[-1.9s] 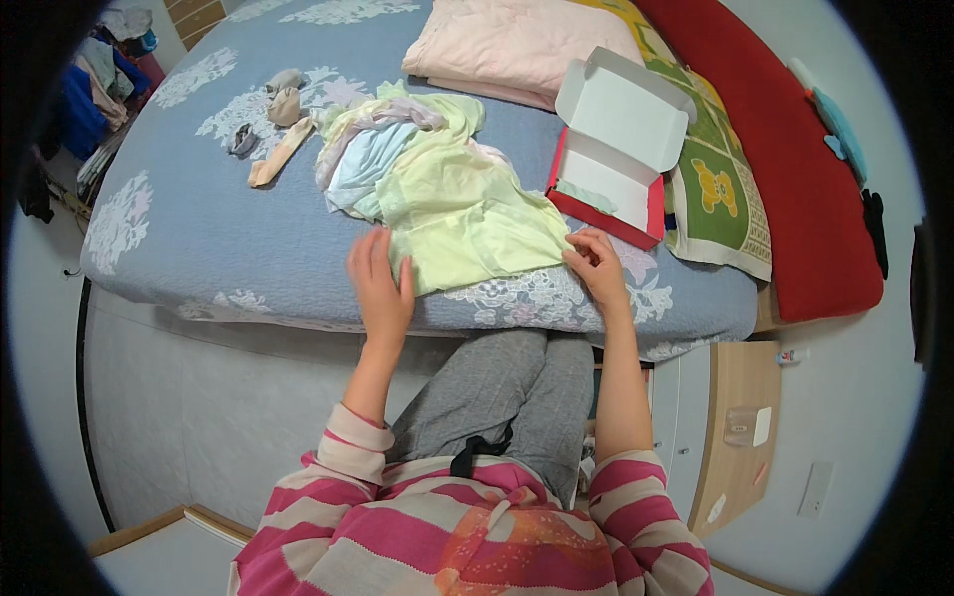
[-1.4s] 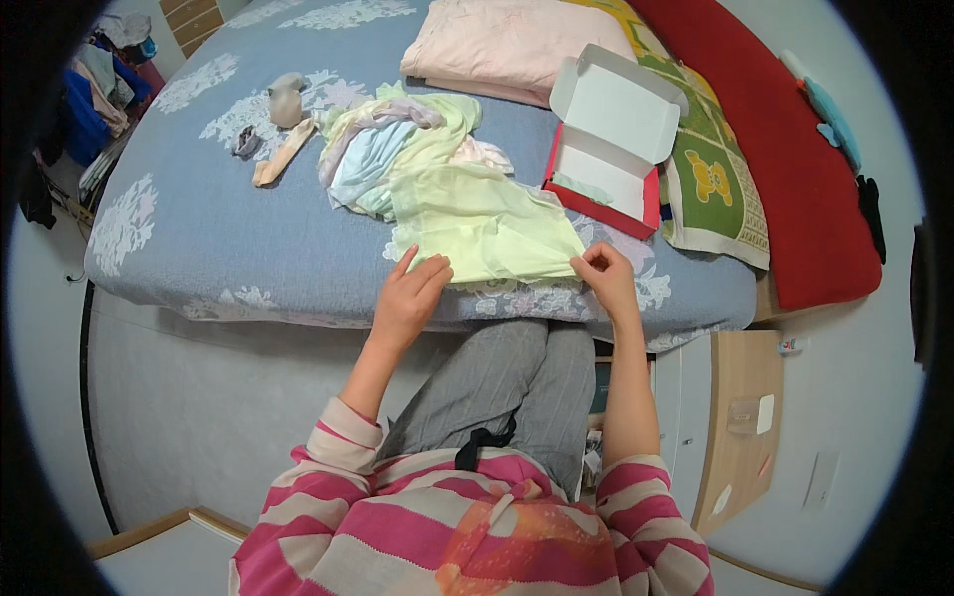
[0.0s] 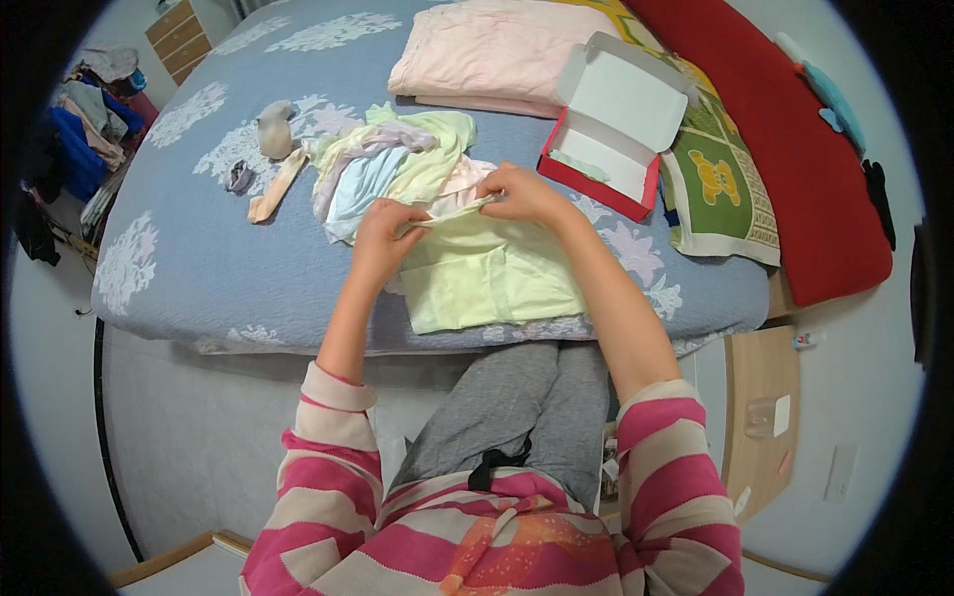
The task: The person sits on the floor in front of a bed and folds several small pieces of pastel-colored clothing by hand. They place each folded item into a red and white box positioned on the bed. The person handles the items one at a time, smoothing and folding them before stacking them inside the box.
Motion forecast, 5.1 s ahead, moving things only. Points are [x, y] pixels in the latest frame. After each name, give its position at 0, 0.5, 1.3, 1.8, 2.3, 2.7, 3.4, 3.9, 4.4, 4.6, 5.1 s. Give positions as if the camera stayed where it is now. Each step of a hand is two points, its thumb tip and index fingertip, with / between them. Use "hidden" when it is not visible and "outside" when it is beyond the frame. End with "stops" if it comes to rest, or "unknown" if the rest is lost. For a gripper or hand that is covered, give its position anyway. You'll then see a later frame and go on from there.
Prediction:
light green underwear: [486, 268] [496, 283] [500, 285] [546, 253] [534, 258] [539, 260] [520, 257] [525, 250] [519, 262] [519, 261] [524, 255]
left hand: [423, 235]/[423, 221] [423, 307]/[431, 294] [437, 287]/[424, 266] [496, 242]/[483, 231] [472, 227]/[475, 236] [470, 228]/[475, 234] [473, 231]/[477, 233] [526, 269]/[541, 251] [539, 243]/[546, 237] [535, 237]/[535, 226] [492, 277]/[497, 266]
right hand: [493, 212]/[477, 200] [514, 316]/[509, 298] [555, 260]/[570, 258] [610, 240]/[615, 241] [596, 241]/[604, 239] [605, 255]/[612, 262] [558, 267]/[566, 259] [545, 285]/[553, 266] [546, 272]/[576, 252] [544, 271]/[566, 256] [545, 270]/[565, 259]

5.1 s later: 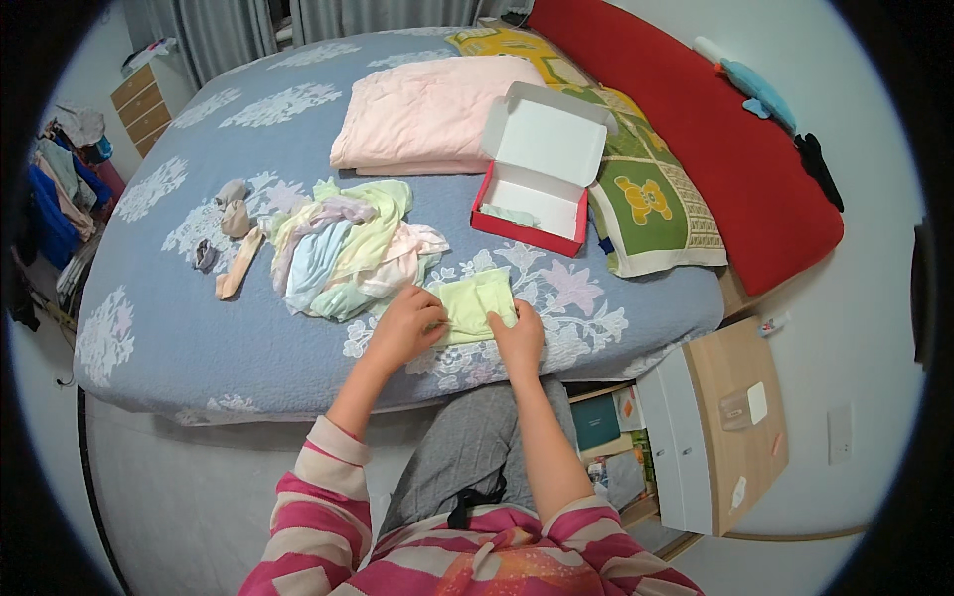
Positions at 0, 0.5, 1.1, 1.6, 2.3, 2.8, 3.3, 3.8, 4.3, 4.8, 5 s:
light green underwear: [470, 305] [453, 304] [463, 305] [459, 307] [433, 313] [444, 311] [501, 294] [528, 278] [522, 203] [513, 208] [506, 216]
left hand: [442, 330]/[444, 319] [454, 347]/[459, 332] [465, 291]/[458, 280] [439, 338]/[435, 327] [417, 337]/[413, 321] [442, 313]/[433, 303] [481, 319]/[489, 312] [523, 299]/[512, 281] [508, 203]/[507, 196] [488, 206]/[494, 197] [482, 212]/[489, 210]
right hand: [493, 317]/[510, 304] [482, 329]/[478, 305] [472, 334]/[471, 318] [473, 323]/[493, 301] [438, 354]/[439, 325] [453, 352]/[452, 333] [510, 303]/[499, 274] [536, 283]/[543, 260] [534, 208]/[529, 200] [529, 212]/[524, 203] [527, 223]/[517, 216]

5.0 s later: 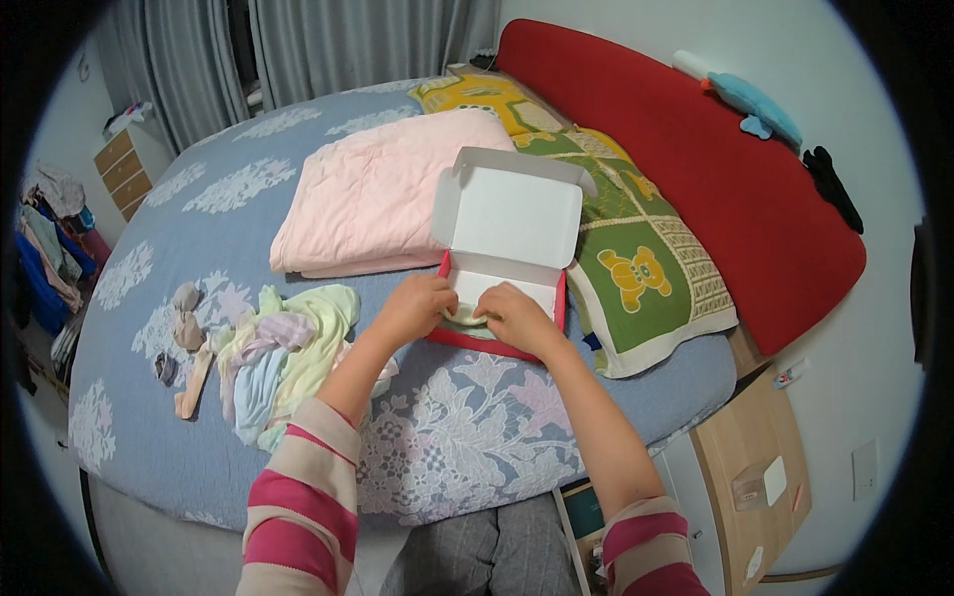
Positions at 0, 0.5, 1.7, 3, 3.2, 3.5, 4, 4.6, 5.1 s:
rolled mint green garment: [470, 331] [470, 331] [476, 324] [447, 324] [440, 326] [445, 321] [462, 323] stops
left hand: [439, 315]/[446, 313] [439, 331]/[444, 324] [449, 325]/[472, 291] [396, 443]/[402, 415] [404, 442]/[410, 419] [409, 438]/[414, 418] [413, 437]/[417, 418] [414, 435]/[417, 417] [384, 445]/[384, 424]
right hand: [493, 322]/[480, 315] [504, 345]/[477, 328] [484, 317]/[479, 310] [455, 346]/[453, 313] [458, 341]/[455, 322] [459, 345]/[454, 300] [480, 276]/[484, 272] [491, 264]/[489, 264] [338, 382]/[320, 361]

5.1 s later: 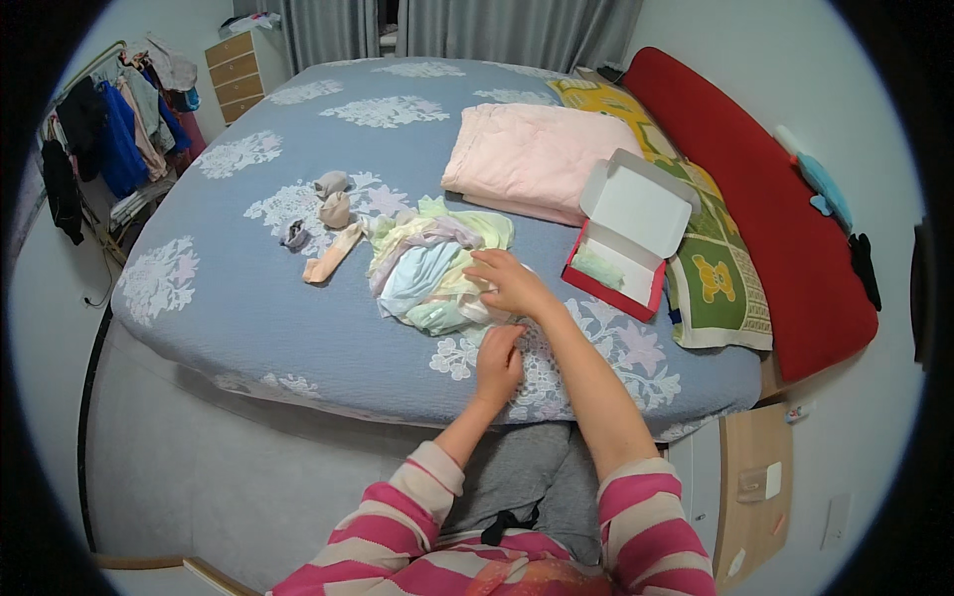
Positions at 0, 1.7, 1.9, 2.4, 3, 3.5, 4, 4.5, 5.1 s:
light green underwear: [471, 253] [540, 381] [545, 387] [547, 388] [635, 281] [581, 346] [588, 345] [588, 324] [585, 327]
left hand: [512, 349]/[523, 329] [517, 324]/[509, 323] [520, 328]/[514, 319] [527, 321]/[523, 315] [543, 251]/[545, 241] [504, 400]/[508, 393] [516, 397]/[514, 389] [541, 330]/[533, 325] [523, 327]/[514, 306]
right hand: [486, 289]/[475, 267] [624, 337]/[622, 331] [616, 344]/[616, 336] [610, 364]/[617, 358] [730, 308]/[726, 301] [640, 399]/[637, 387] [572, 436]/[585, 408] [594, 363]/[594, 341] [630, 391]/[633, 382]

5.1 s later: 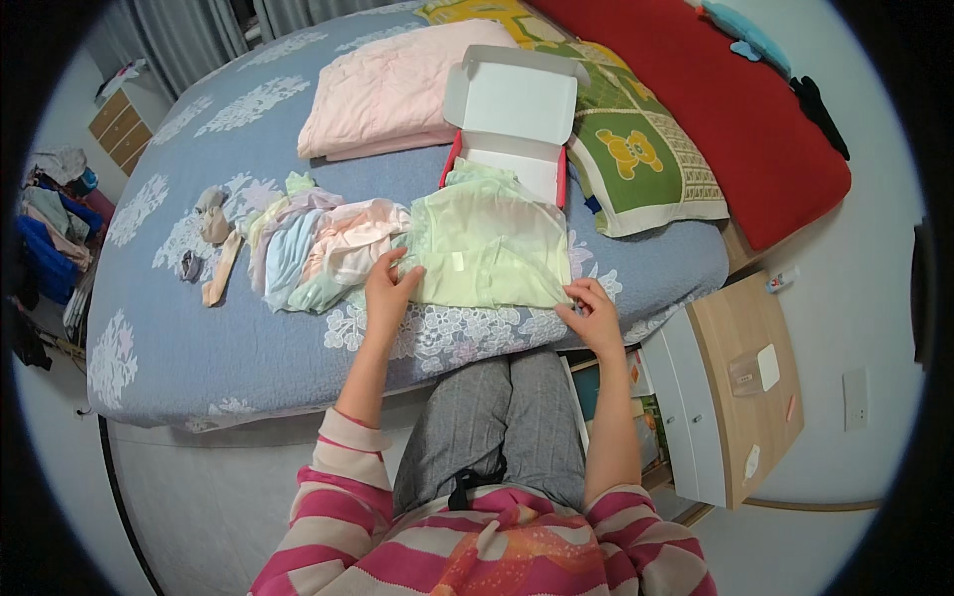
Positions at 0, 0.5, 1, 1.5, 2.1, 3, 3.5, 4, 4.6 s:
light green underwear: [489, 246] [493, 269] [489, 276] [493, 273] [475, 292] [506, 291] [500, 290] [498, 291] [487, 293]
left hand: [418, 268]/[406, 250] [416, 291]/[404, 266] [434, 231]/[433, 211] [428, 229]/[427, 219] [425, 269]/[430, 260] [502, 299]/[503, 271] [487, 321]/[489, 295] [492, 321]/[496, 293] [449, 303]/[452, 288]
right hand: [563, 302]/[565, 291] [580, 302]/[578, 303] [571, 257]/[573, 257] [536, 219]/[531, 208] [510, 278]/[504, 270] [583, 264]/[577, 255] [579, 273]/[584, 280] [574, 295]/[592, 291] [540, 276]/[556, 271]

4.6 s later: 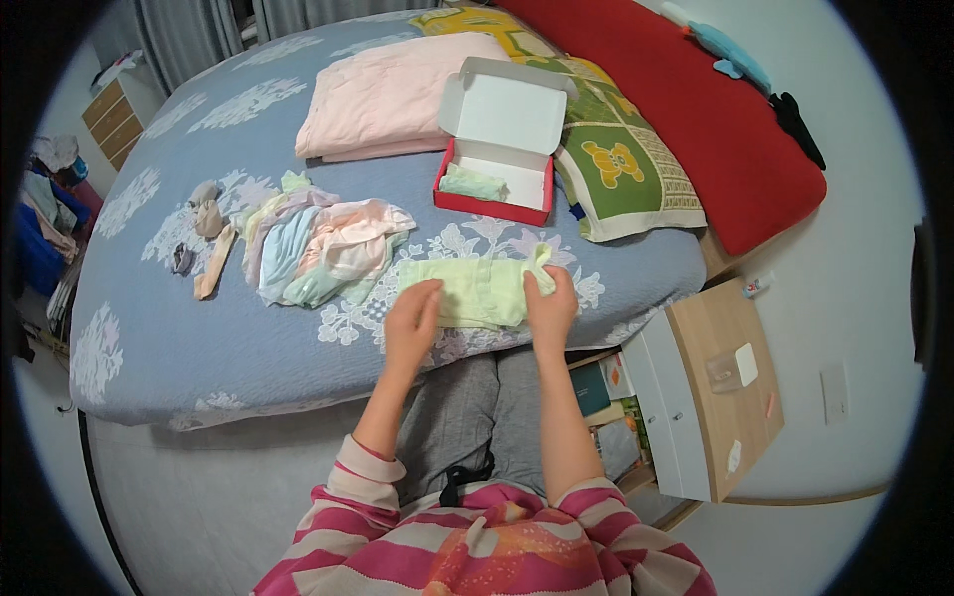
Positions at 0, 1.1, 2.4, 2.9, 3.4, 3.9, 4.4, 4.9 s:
light green underwear: [475, 292] [452, 288] [448, 290] [481, 290] [470, 291] [470, 293] [463, 291] [451, 282]
left hand: [439, 301]/[442, 287] [406, 298]/[412, 288] [401, 300]/[409, 288] [514, 304]/[510, 284] [518, 303]/[523, 291] [511, 296]/[522, 284] [425, 270]/[435, 259] [430, 284]/[419, 274]
right hand: [526, 277]/[540, 273] [427, 311]/[437, 291] [483, 290]/[483, 281] [576, 299]/[567, 287] [539, 294]/[547, 270] [545, 305]/[546, 299] [489, 292]/[500, 282] [445, 313]/[440, 293]

